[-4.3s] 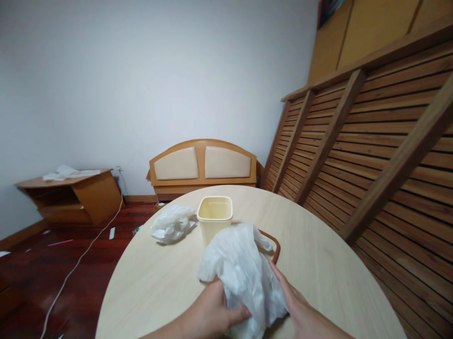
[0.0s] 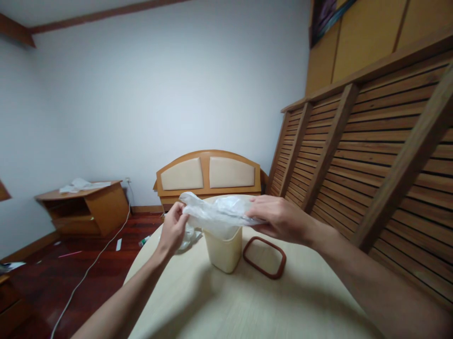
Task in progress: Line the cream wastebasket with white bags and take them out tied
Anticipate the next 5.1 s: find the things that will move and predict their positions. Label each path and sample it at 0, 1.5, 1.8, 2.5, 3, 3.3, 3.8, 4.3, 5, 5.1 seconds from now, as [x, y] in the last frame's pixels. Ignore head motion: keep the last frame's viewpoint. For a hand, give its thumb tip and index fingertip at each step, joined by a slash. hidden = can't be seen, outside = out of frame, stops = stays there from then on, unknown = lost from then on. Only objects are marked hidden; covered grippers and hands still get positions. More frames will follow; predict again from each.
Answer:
white plastic bag: [221, 215] [225, 208] [220, 218] [221, 224] [222, 242] [227, 253] [225, 257] [231, 264] [227, 262] [227, 262]
left hand: [190, 213]/[189, 215] [204, 198]/[201, 202] [202, 225]/[201, 218] [198, 236]/[201, 235] [221, 286]/[231, 287] [215, 281]/[216, 285] [212, 215]/[210, 221] [203, 233]/[197, 236] [225, 209]/[219, 215] [224, 209]/[219, 215]
right hand: [247, 225]/[246, 229] [250, 181]/[252, 180] [247, 216]/[246, 211] [243, 229]/[246, 228] [247, 257]/[235, 251] [255, 291]/[255, 291] [244, 233]/[239, 223] [253, 243]/[250, 243] [241, 226]/[234, 225] [243, 230]/[238, 229]

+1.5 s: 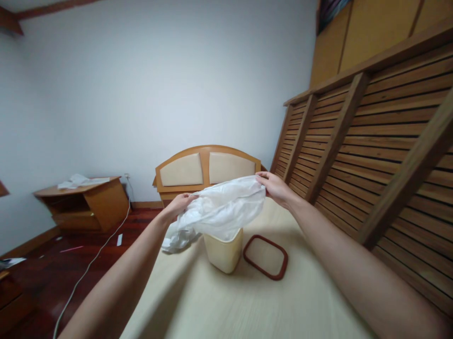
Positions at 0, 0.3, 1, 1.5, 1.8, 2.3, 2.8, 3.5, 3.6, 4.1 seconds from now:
white plastic bag: [225, 207] [219, 218] [221, 226] [222, 245] [227, 256] [225, 259] [231, 267] [227, 265] [227, 265] [226, 253]
left hand: [203, 197]/[199, 201] [200, 225]/[200, 218] [195, 239]/[199, 238] [220, 294]/[231, 295] [214, 287]/[215, 290] [211, 215]/[209, 221] [202, 233]/[195, 237] [224, 209]/[219, 214] [224, 208]/[218, 214] [214, 221]/[212, 206]
right hand: [252, 179]/[254, 177] [249, 216]/[247, 210] [245, 231]/[247, 229] [249, 261]/[236, 255] [257, 297]/[257, 298] [245, 233]/[240, 222] [254, 244]/[252, 244] [241, 226]/[235, 225] [244, 230]/[239, 229] [235, 212]/[227, 208]

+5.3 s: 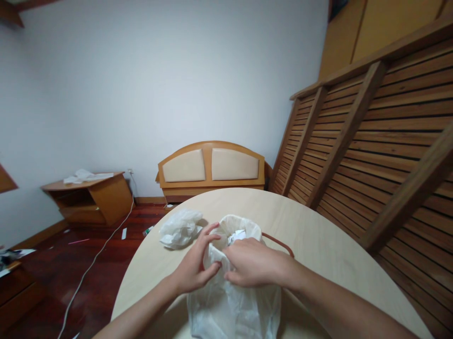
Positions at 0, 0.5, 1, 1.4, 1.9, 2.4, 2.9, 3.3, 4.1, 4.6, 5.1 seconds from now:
white plastic bag: [235, 294] [237, 285] [238, 285] [239, 280] [243, 283] [244, 282] [244, 279] [247, 283] [244, 282] stops
cream wastebasket: [231, 261] [237, 262] [240, 263] [240, 262] [240, 260] [242, 259] [242, 258] [244, 261] stops
brown wastebasket rim ring: [277, 250] [277, 250] [277, 250] [277, 250] [277, 250] [277, 250] [285, 247] [255, 226] [241, 235] stops
left hand: [218, 261]/[222, 238] [224, 257]/[228, 243] [234, 267]/[236, 258] [233, 272]/[217, 233] [235, 272]/[218, 232] [237, 267]/[213, 219] [238, 270]/[214, 221] [238, 275]/[216, 222] [222, 251]/[225, 231] [228, 241]/[230, 224] [229, 253]/[232, 229]
right hand: [224, 275]/[229, 268] [241, 249]/[238, 231] [252, 270]/[247, 255] [271, 294]/[267, 275] outside [284, 265]/[271, 243] [288, 265]/[278, 230] [266, 251]/[252, 202] [255, 271]/[234, 215] stops

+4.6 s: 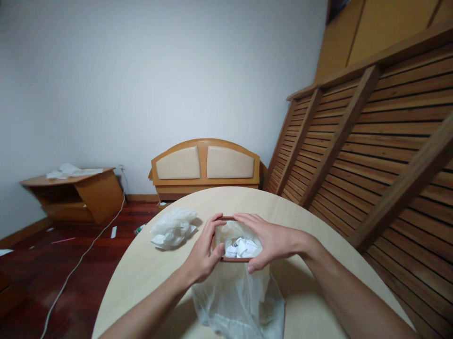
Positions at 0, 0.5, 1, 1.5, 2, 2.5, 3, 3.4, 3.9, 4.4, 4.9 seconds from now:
white plastic bag: [239, 285] [239, 283] [233, 227] [201, 202] [198, 206] [193, 208] stops
cream wastebasket: [237, 264] [237, 263] [230, 214] [196, 197] [194, 199] [190, 202] stops
brown wastebasket rim ring: [238, 239] [238, 239] [227, 193] [190, 187] [188, 188] stops
left hand: [224, 244]/[226, 225] [224, 256]/[227, 231] [224, 202]/[216, 206] [198, 190]/[192, 194] [192, 195]/[181, 190] [203, 224]/[205, 223] [224, 239]/[227, 234] [236, 249]/[237, 236] [236, 256]/[238, 241] stops
right hand: [249, 276]/[229, 218] [248, 276]/[232, 217] [263, 238]/[267, 212] [263, 240]/[261, 226] [260, 242]/[257, 232] [258, 247]/[256, 237] [257, 246]/[255, 238] [250, 243]/[250, 233] [251, 250]/[251, 236] unknown

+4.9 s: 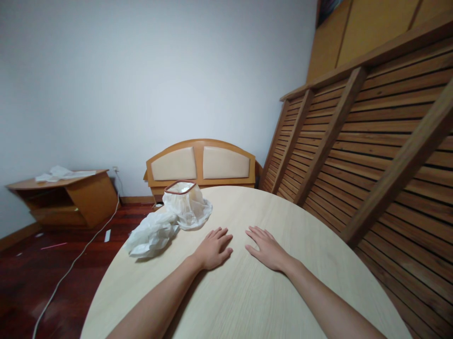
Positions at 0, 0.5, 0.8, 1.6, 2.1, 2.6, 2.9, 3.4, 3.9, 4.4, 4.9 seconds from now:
white plastic bag: [188, 207] [188, 207] [188, 207] [197, 211] [195, 207] [225, 220] [240, 240] [246, 262] [248, 270] [244, 271] [240, 274]
cream wastebasket: [184, 202] [184, 202] [184, 202] [181, 196] [192, 202] [222, 212] [236, 227] [242, 245] [245, 253] [243, 253] [238, 248]
brown wastebasket rim ring: [180, 188] [180, 188] [180, 188] [181, 188] [182, 188] [215, 194] [231, 206] [240, 222] [244, 230] [243, 231] [239, 226]
left hand: [231, 251]/[233, 237] [231, 251]/[232, 237] [231, 251]/[232, 237] [200, 197]/[200, 190] [190, 192]/[188, 194] [218, 204]/[219, 203] [228, 219]/[231, 217] [227, 244]/[233, 242] [234, 260]/[226, 224] [239, 263]/[227, 221] [239, 251]/[224, 222]
right hand: [245, 246]/[245, 232] [245, 246]/[245, 233] [245, 246]/[245, 232] [246, 245]/[246, 232] [246, 245]/[246, 233] [247, 245]/[246, 234] [265, 221]/[265, 229] [256, 248]/[260, 208] [260, 260]/[256, 213] [259, 249]/[251, 225] [244, 249]/[237, 247]

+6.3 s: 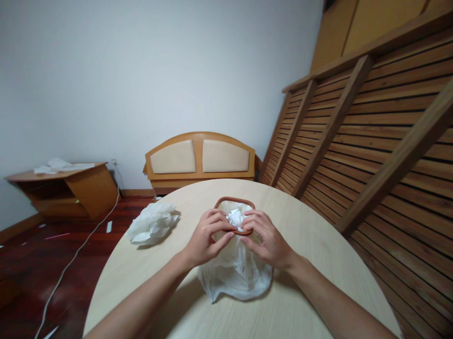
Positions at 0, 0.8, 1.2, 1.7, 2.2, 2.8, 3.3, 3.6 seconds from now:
left hand: [233, 233]/[238, 231] [236, 232]/[239, 233] [236, 232]/[239, 232] [233, 231]/[235, 221] [227, 231]/[223, 202] stops
right hand: [240, 238]/[242, 236] [240, 238]/[242, 235] [240, 238]/[241, 235] [248, 234]/[252, 200] [246, 237]/[249, 201] [247, 237]/[251, 200] stops

